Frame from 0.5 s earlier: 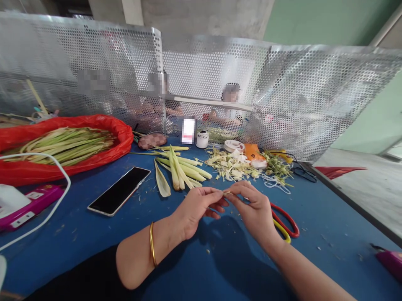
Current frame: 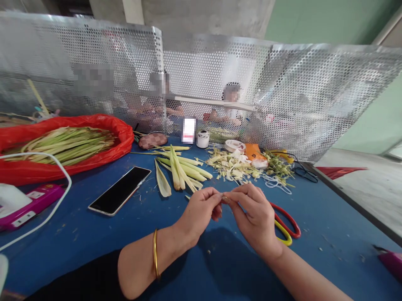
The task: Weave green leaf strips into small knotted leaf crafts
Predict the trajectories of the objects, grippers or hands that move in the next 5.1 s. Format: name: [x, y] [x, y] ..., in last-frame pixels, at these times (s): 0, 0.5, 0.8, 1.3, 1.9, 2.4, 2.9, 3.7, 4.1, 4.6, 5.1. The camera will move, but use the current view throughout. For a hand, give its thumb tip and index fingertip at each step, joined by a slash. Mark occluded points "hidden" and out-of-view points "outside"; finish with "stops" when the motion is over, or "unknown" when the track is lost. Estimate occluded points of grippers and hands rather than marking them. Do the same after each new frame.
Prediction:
small pale leaf strip: [224, 197] [219, 196] [219, 195] [224, 195] [220, 195] [218, 197] [234, 188] [214, 207] [220, 197] [211, 226] [227, 198]
woven green leaf craft: hidden hidden hidden hidden hidden hidden [200, 201] [213, 195] [222, 185] [212, 185] [221, 201]
left hand: [225, 193]/[223, 205] [221, 194]/[215, 206] [220, 190]/[219, 203] [226, 191]/[226, 204] [222, 190]/[219, 206] [221, 192]/[219, 200] [192, 186]/[197, 188] [214, 189]/[212, 196] [214, 190]/[215, 185] [215, 187]/[215, 187] [224, 203]/[225, 206]
right hand: [230, 196]/[224, 198] [224, 202]/[219, 199] [226, 198]/[220, 198] [228, 194]/[226, 202] [223, 199]/[220, 200] [224, 198]/[219, 199] [236, 186]/[236, 194] [217, 203]/[218, 211] [222, 194]/[220, 202] [215, 222]/[214, 231] [232, 199]/[227, 199]

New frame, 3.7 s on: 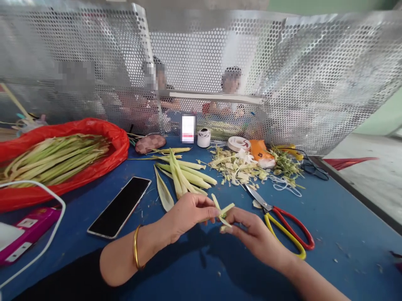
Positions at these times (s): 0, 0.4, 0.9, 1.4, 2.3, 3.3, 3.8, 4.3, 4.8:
small pale leaf strip: [223, 228] [230, 220] [223, 262] [239, 225] hidden hidden hidden hidden hidden
woven green leaf craft: [220, 214] [230, 204] [221, 210] [232, 226] [227, 227] [226, 228] [225, 231] [231, 232] [228, 232]
left hand: [222, 208]/[219, 215] [222, 211]/[223, 203] [225, 214]/[224, 211] [236, 231]/[236, 230] [235, 235]/[235, 235] [235, 234]/[230, 229] [236, 235]/[231, 235] [233, 230]/[232, 231] [232, 230]/[228, 231]
right hand: [226, 224]/[228, 232] [233, 219]/[230, 226] [228, 258]/[226, 269] [245, 226]/[239, 226] [239, 231]/[232, 229] [232, 233]/[231, 242] [229, 228]/[230, 234] [233, 220]/[234, 232] [228, 223]/[231, 235]

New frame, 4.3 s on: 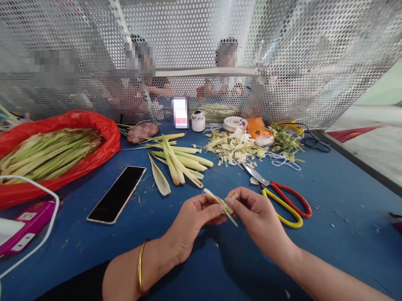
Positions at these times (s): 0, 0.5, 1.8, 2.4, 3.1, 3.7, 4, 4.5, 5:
woven green leaf craft: [225, 207] [221, 208] [217, 207] [216, 210] [218, 208] [215, 209] [215, 207] [211, 206] [216, 207]
left hand: [226, 205]/[226, 207] [225, 206]/[222, 207] [223, 207]/[221, 206] [220, 195]/[222, 205] [227, 206]/[227, 215] [222, 208]/[225, 219] [224, 204]/[224, 210] [220, 205]/[217, 213] [223, 207]/[222, 213]
right hand: [226, 197]/[228, 207] [221, 199]/[225, 211] [219, 210]/[217, 202] [222, 202]/[227, 211] [219, 202]/[224, 211] [220, 203]/[224, 211] [225, 201]/[227, 210] [225, 205]/[214, 207] [224, 205]/[225, 211]

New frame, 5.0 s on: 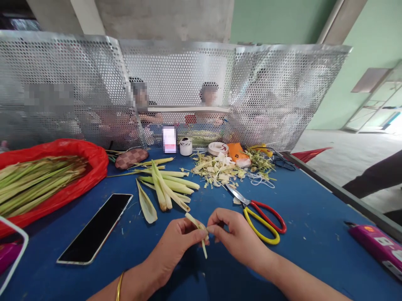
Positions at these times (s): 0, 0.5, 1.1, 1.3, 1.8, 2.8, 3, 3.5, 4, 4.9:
woven green leaf craft: [202, 231] [198, 232] [201, 231] [201, 230] [198, 228] [195, 227] [196, 227] [196, 228] [196, 228] [206, 215]
white string: [260, 180] [260, 180] [260, 180] [260, 180] [260, 180] [260, 180] [260, 180] [254, 179] [254, 179] [213, 209]
left hand: [209, 230]/[208, 237] [206, 230]/[206, 238] [209, 230]/[209, 240] [209, 228]/[210, 241] [203, 223]/[203, 232] [201, 223]/[201, 231] [201, 222]/[200, 233] [202, 223]/[200, 232] [202, 224]/[202, 230] [210, 212]/[213, 213]
right hand: [210, 228]/[211, 234] [208, 229]/[207, 232] [202, 226]/[209, 233] [202, 224]/[209, 232] [207, 214]/[210, 225] [246, 175]/[243, 177] [251, 167]/[250, 170] [257, 180]/[259, 179] [260, 174]/[262, 170] [217, 195]/[218, 200]

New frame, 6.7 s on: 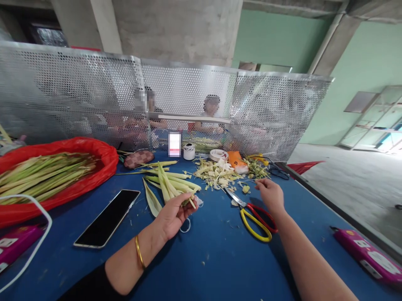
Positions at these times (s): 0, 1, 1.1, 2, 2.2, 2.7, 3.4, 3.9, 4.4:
woven green leaf craft: [188, 202] [193, 203] [193, 203] [195, 205] [194, 205] [194, 204] [196, 209] [193, 207] [187, 199]
white string: [193, 211] [205, 206] [205, 207] [205, 208] [206, 208] [206, 208] [207, 213] [211, 212] [215, 197]
left hand: [192, 194]/[192, 195] [196, 198]/[196, 198] [196, 198]/[196, 198] [196, 199]/[197, 199] [196, 199]/[197, 199] [197, 199]/[197, 200] [201, 202]/[199, 205] [197, 201]/[198, 202] [190, 194]/[191, 193]
right hand: [257, 182]/[254, 183] [238, 185]/[234, 182] [239, 184]/[236, 180] [249, 184]/[245, 171] [245, 198]/[244, 198] [239, 206]/[239, 210] [227, 181]/[222, 175] [209, 207]/[212, 216] [227, 188]/[224, 194]

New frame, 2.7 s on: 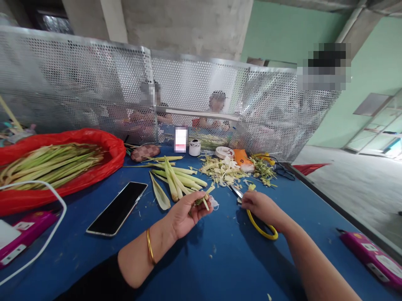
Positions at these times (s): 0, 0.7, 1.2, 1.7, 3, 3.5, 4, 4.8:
woven green leaf craft: [202, 199] [205, 204] [202, 202] [195, 194] [166, 172] [156, 167] [144, 164] [174, 178]
white string: [214, 203] [216, 209] [219, 207] [224, 193] [227, 180] [231, 179] [227, 175] [228, 197]
left hand: [205, 195]/[206, 195] [209, 198]/[208, 200] [205, 196]/[207, 197] [198, 189]/[199, 188] [166, 166]/[169, 164] [158, 162]/[160, 159] [147, 158]/[148, 155] [177, 173]/[177, 171]
right hand: [244, 203]/[244, 207] [235, 178]/[230, 173] [218, 202]/[220, 211] [236, 185]/[232, 191] [259, 177]/[260, 173] [272, 178]/[275, 174] [279, 178]/[283, 172] [259, 185]/[254, 185]

